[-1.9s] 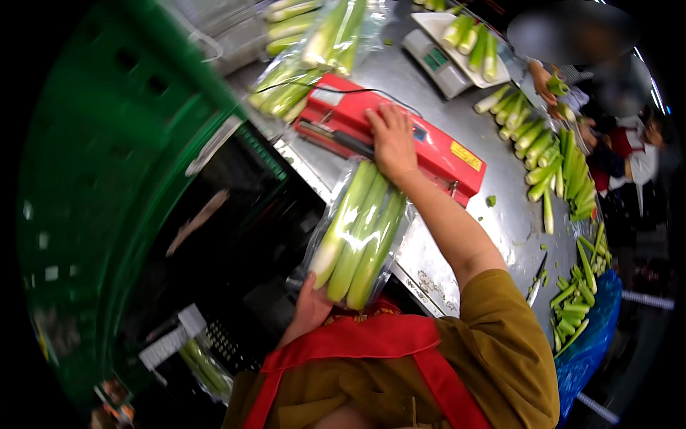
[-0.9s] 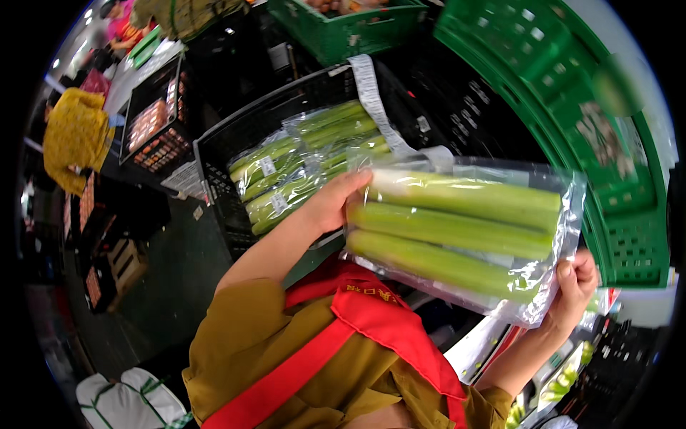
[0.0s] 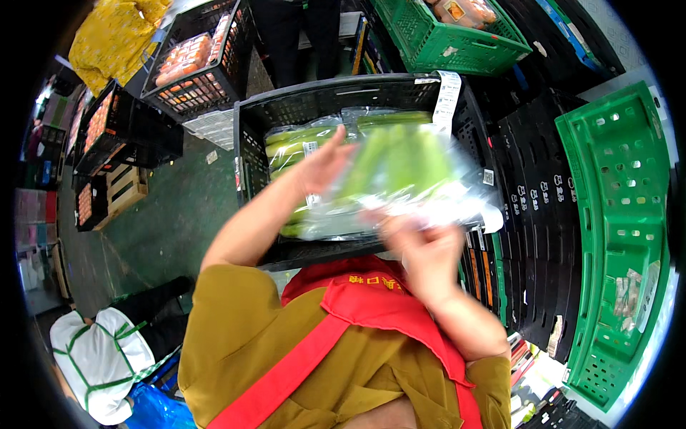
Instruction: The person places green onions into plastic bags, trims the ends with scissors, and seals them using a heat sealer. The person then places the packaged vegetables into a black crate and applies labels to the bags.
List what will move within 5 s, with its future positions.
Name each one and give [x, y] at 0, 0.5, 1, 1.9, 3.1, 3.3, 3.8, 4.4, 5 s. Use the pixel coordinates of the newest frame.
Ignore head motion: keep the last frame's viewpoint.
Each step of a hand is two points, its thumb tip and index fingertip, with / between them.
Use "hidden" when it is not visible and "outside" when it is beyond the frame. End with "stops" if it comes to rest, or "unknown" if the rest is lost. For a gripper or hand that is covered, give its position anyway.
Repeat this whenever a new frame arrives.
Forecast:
clear plastic bag of green onions: [397, 177] [319, 163] [323, 151] hidden hidden hidden hidden hidden hidden
clear plastic bag of green onions: [549, 375] [549, 375] [549, 375] [549, 375] [549, 375] [549, 375] [542, 357] [538, 428] outside
left hand: [347, 134]/[371, 152] [326, 135]/[324, 133] [335, 129]/[334, 114] unknown
right hand: [388, 225]/[383, 219] [416, 239]/[410, 233] [423, 242]/[418, 237] [427, 236]/[421, 230] [517, 375]/[514, 368] [524, 391]/[523, 388] [539, 375]/[536, 373] outside outside

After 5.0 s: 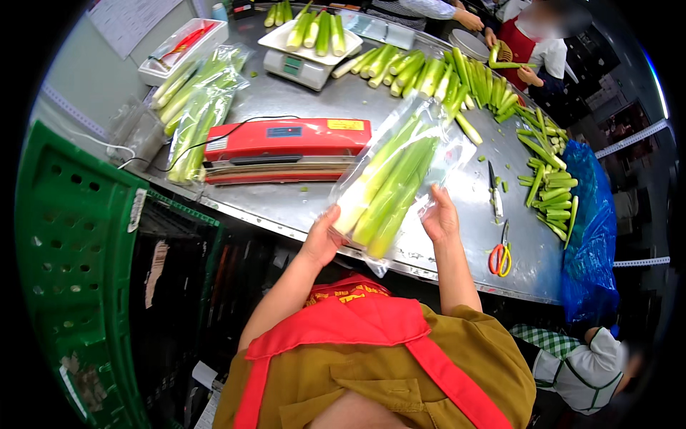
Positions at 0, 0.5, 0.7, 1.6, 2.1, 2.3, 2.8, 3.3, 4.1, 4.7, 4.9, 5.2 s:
clear plastic bag of green onions: [394, 180] [409, 212] [417, 205] [407, 210] [459, 178] [455, 174] [452, 176] [461, 174] stops
scissors with orange and yellow handles: [502, 252] [502, 252] [502, 252] [502, 252] [502, 252] [502, 252] hidden hidden [499, 250] [551, 213] [556, 173] [531, 159]
left hand: [335, 205]/[351, 199] [361, 215]/[346, 204] [379, 224]/[372, 194] [401, 178]/[398, 175] [418, 163]/[415, 161] [413, 166]/[412, 164] [421, 169]/[423, 164] [432, 151]/[438, 150] [446, 156]/[444, 148] [448, 152]/[445, 146] [450, 155]/[446, 142] [451, 159]/[448, 145]
right hand: [432, 188]/[432, 179] [456, 226]/[453, 234] [438, 205]/[440, 198] [432, 227]/[426, 233] [489, 198]/[487, 194] [483, 194]/[481, 190] [484, 183]/[476, 180] [487, 181]/[478, 173] [493, 253]/[508, 243] [547, 218]/[543, 206] [540, 188]/[542, 164] [526, 181]/[532, 153]

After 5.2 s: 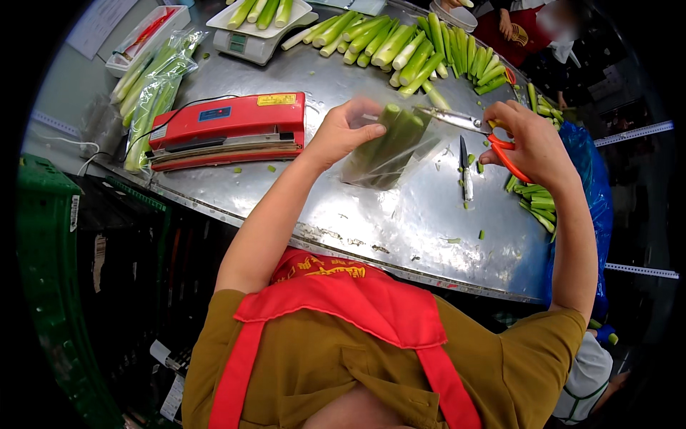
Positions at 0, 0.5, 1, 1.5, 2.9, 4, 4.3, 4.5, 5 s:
scissors with orange and yellow handles: [485, 129] [468, 147] [514, 164] [468, 140] [428, 135] [434, 136] [439, 135] [475, 156] [468, 233]
left hand: [381, 130]/[382, 115] [380, 131]/[383, 116] [380, 129]/[380, 117] [378, 135]/[379, 122] [358, 122]/[361, 106] [383, 109]/[383, 108] [380, 105]/[380, 98] stops
right hand: [485, 161]/[495, 122] [470, 168]/[478, 136] [482, 163]/[496, 129] [468, 162]/[474, 134] [420, 159]/[432, 132] [423, 157]/[437, 136] [428, 158]/[442, 134] [459, 168]/[477, 145] [456, 208]/[466, 186]

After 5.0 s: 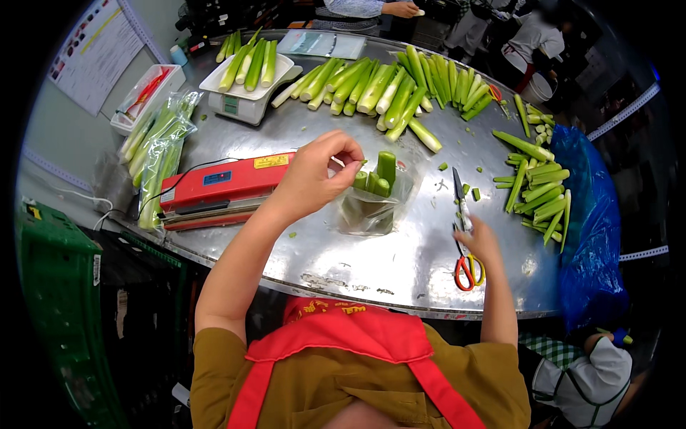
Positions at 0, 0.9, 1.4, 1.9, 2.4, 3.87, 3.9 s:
clear plastic bag of green onions: [372, 196] [376, 199] [376, 207] [384, 200] [271, 258] [248, 267] [251, 265]
left hand: [356, 166]/[356, 161] [336, 200]/[335, 192] [337, 207]/[345, 200] [330, 207]/[338, 205] [230, 257]/[241, 252] [210, 297]/[228, 288] [208, 309]/[228, 295]
right hand: [455, 242]/[464, 218] [431, 203]/[422, 194] [428, 213]/[420, 202] [444, 206]/[432, 188] [308, 209]/[287, 216] [271, 219]/[258, 227] [271, 219]/[257, 228]

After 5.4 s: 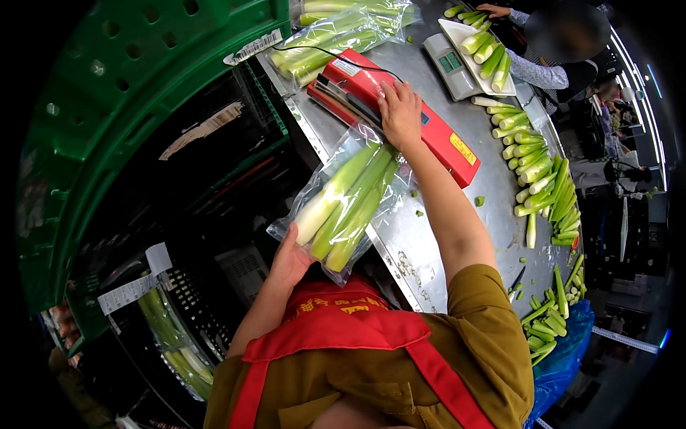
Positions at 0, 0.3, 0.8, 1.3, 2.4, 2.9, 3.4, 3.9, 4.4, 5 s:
clear plastic bag of green onions: [343, 204] [344, 202] [346, 207] [346, 205] [231, 303] [160, 402] [212, 407] [222, 372] [197, 393] [222, 372]
red heat sealer: [394, 116] [397, 122] [396, 120] [396, 119] [346, 124] stops
left hand: [290, 222]/[315, 216] [289, 223]/[314, 218] [291, 234]/[311, 230] [295, 233]/[316, 229] [202, 361]/[193, 341] [180, 386]/[181, 381] [198, 388]/[197, 384] [217, 360]/[217, 359] [206, 381]/[206, 381] [241, 363]/[240, 362]
right hand: [381, 100]/[385, 83] [377, 105]/[383, 87] [373, 111]/[380, 90] [373, 112]/[379, 90] [247, 163]/[264, 158] [136, 403]/[142, 400] [209, 400]/[210, 395] [196, 344]/[195, 339] [192, 340]/[190, 338] [187, 341]/[187, 338]

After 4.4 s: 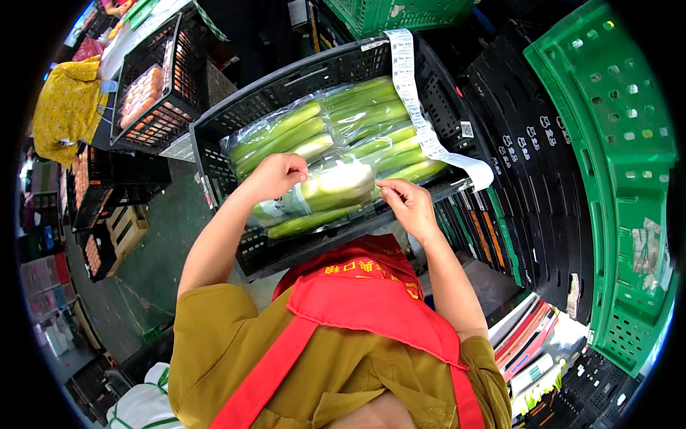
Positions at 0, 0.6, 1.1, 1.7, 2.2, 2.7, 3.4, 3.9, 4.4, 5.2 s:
clear plastic bag of green onions: [319, 193] [305, 194] [299, 194] [302, 201] stops
strip of white printed labels: [419, 120] [419, 120] [419, 120] [419, 115] [443, 131] [354, 145] [224, 44] [260, 51] [281, 62] [360, 15]
left hand: [301, 178]/[300, 178] [316, 220]/[314, 214] [362, 217]/[373, 190] [396, 188]/[396, 193] [432, 159]/[428, 147] [325, 212]/[352, 179] [154, 111]/[109, 92] [177, 94]/[121, 81] [198, 83]/[191, 79] [266, 10]/[266, 6]
right hand: [385, 192]/[382, 185] [388, 188]/[383, 182] [391, 221]/[375, 214] [482, 183]/[481, 186] [437, 240]/[431, 230] [357, 156]/[346, 143] [236, 84]/[237, 77] [244, 58]/[247, 51] [230, 62]/[216, 30] outside

